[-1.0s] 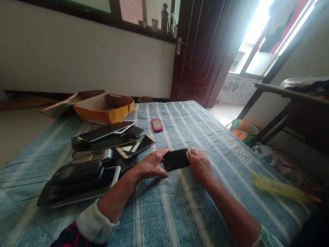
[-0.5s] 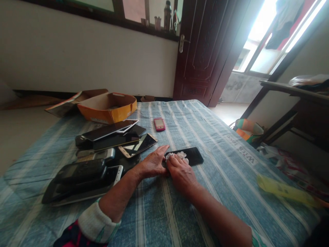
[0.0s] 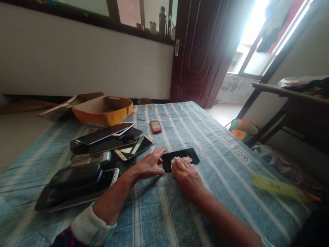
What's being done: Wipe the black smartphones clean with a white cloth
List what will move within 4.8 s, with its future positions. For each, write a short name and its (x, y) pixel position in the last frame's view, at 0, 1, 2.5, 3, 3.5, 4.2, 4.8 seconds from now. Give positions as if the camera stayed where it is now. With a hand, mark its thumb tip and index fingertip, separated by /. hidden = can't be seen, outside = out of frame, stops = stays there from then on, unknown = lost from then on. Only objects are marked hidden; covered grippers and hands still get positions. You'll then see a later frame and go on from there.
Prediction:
black smartphone: (180, 158) (179, 158) (190, 163) stops
white cloth: (180, 161) (195, 154) (190, 155) (198, 149) (194, 152) (208, 150) (206, 153)
left hand: (164, 171)/(168, 151) (173, 169)/(165, 156) (174, 172)/(173, 166) (174, 171)/(173, 163) (173, 171)/(175, 163) (177, 165)/(178, 165) (178, 163)/(180, 165)
right hand: (179, 171)/(172, 165) (197, 157)/(189, 153) (180, 168)/(174, 168) (191, 158)/(184, 158) (185, 163)/(178, 162) (209, 144)/(207, 140) (207, 145)/(203, 143)

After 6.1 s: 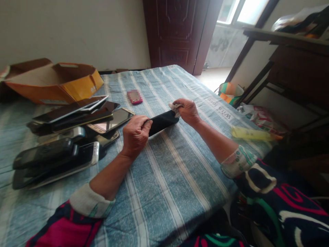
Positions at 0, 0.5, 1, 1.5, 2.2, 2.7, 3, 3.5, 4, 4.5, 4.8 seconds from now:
black smartphone: (162, 122) (162, 122) (165, 122) (163, 121) (163, 119) (157, 123) (161, 121) (162, 126) (164, 132) (165, 134) (170, 130)
white cloth: (175, 108) (161, 112) (160, 115) (161, 112) (155, 116) (151, 119) (150, 123) (156, 125) (172, 124) (165, 128) (159, 132)
left hand: (151, 121)/(152, 122) (152, 122)/(153, 122) (153, 125)/(156, 126) (152, 125)/(155, 125) (150, 129)/(152, 122) (149, 129)/(151, 118) (149, 129)/(156, 129) (151, 130)/(154, 124) (159, 143)/(162, 137) (158, 144)/(161, 129) (160, 143)/(155, 124)
right hand: (178, 106)/(172, 107) (160, 116)/(155, 120) (159, 122)/(152, 124) (164, 117)/(156, 121) (161, 117)/(151, 118) (159, 117)/(149, 119) (158, 126)/(145, 126) (165, 123)/(156, 129) (176, 122)/(171, 128) (169, 129)/(165, 134) (161, 134)/(158, 137)

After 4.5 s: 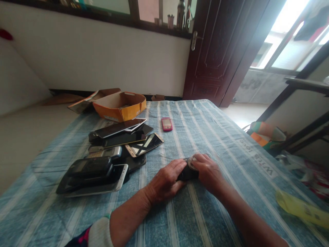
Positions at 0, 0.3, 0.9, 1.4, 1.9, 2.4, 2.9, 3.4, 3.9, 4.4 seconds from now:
black smartphone: (192, 171) (197, 167) (197, 167) (196, 166) (192, 166) (193, 166) (192, 166) (192, 154) (187, 155) (188, 159)
white cloth: (192, 163) (186, 166) (180, 165) (182, 163) (196, 159) (202, 158) (194, 161) (211, 147) (206, 149) (213, 152)
left hand: (183, 181)/(190, 165) (184, 179)/(184, 156) (182, 180)/(181, 156) (182, 179)/(182, 157) (182, 178)/(182, 157) (182, 179)/(182, 157) (185, 178)/(184, 162) (180, 153)/(179, 162) (172, 148)/(171, 142) (171, 154)/(172, 146)
right hand: (197, 165)/(191, 170) (188, 169)/(183, 171) (181, 173)/(178, 170) (183, 170)/(179, 168) (199, 165)/(193, 163) (204, 163)/(198, 162) (198, 165)/(192, 166) (213, 147)/(207, 143) (204, 146)/(200, 148) (212, 150)/(209, 146)

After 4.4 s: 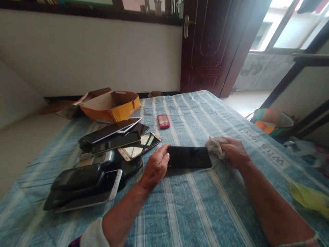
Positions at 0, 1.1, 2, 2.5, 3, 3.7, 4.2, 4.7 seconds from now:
white cloth: (215, 147) (215, 145) (214, 145) (214, 146) (214, 146) (188, 165) (203, 159) (212, 158)
left hand: (168, 153)/(170, 145) (167, 152)/(170, 148) (170, 155)/(171, 150) (170, 156)/(172, 151) (179, 173)/(177, 152) (176, 175)/(178, 152) (178, 174)/(179, 151) (179, 174)/(181, 152)
right hand: (214, 145)/(210, 141) (213, 144)/(209, 141) (213, 144)/(209, 141) (213, 145)/(209, 142) (213, 145)/(209, 141) (189, 178)/(182, 167) (206, 167)/(199, 159) (217, 162)/(208, 156)

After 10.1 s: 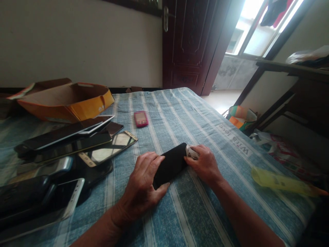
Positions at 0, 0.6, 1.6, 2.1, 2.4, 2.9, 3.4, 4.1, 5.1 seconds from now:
white cloth: (191, 152) (191, 152) (190, 157) (180, 161) (189, 156) (186, 156) (173, 155) (160, 155) (173, 156)
left hand: (166, 177)/(166, 159) (166, 177)/(167, 159) (164, 177)/(165, 158) (161, 178)/(164, 158) (162, 179)/(164, 159) (161, 180)/(164, 159) (159, 183)/(160, 153) (157, 181)/(154, 151) (156, 180)/(156, 157)
right hand: (187, 157)/(187, 151) (186, 157)/(187, 152) (189, 156)/(185, 154) (181, 174)/(173, 163) (192, 167)/(185, 155) (190, 168)/(181, 155) (174, 168)/(166, 158) (156, 166)/(153, 160) (170, 168)/(166, 158)

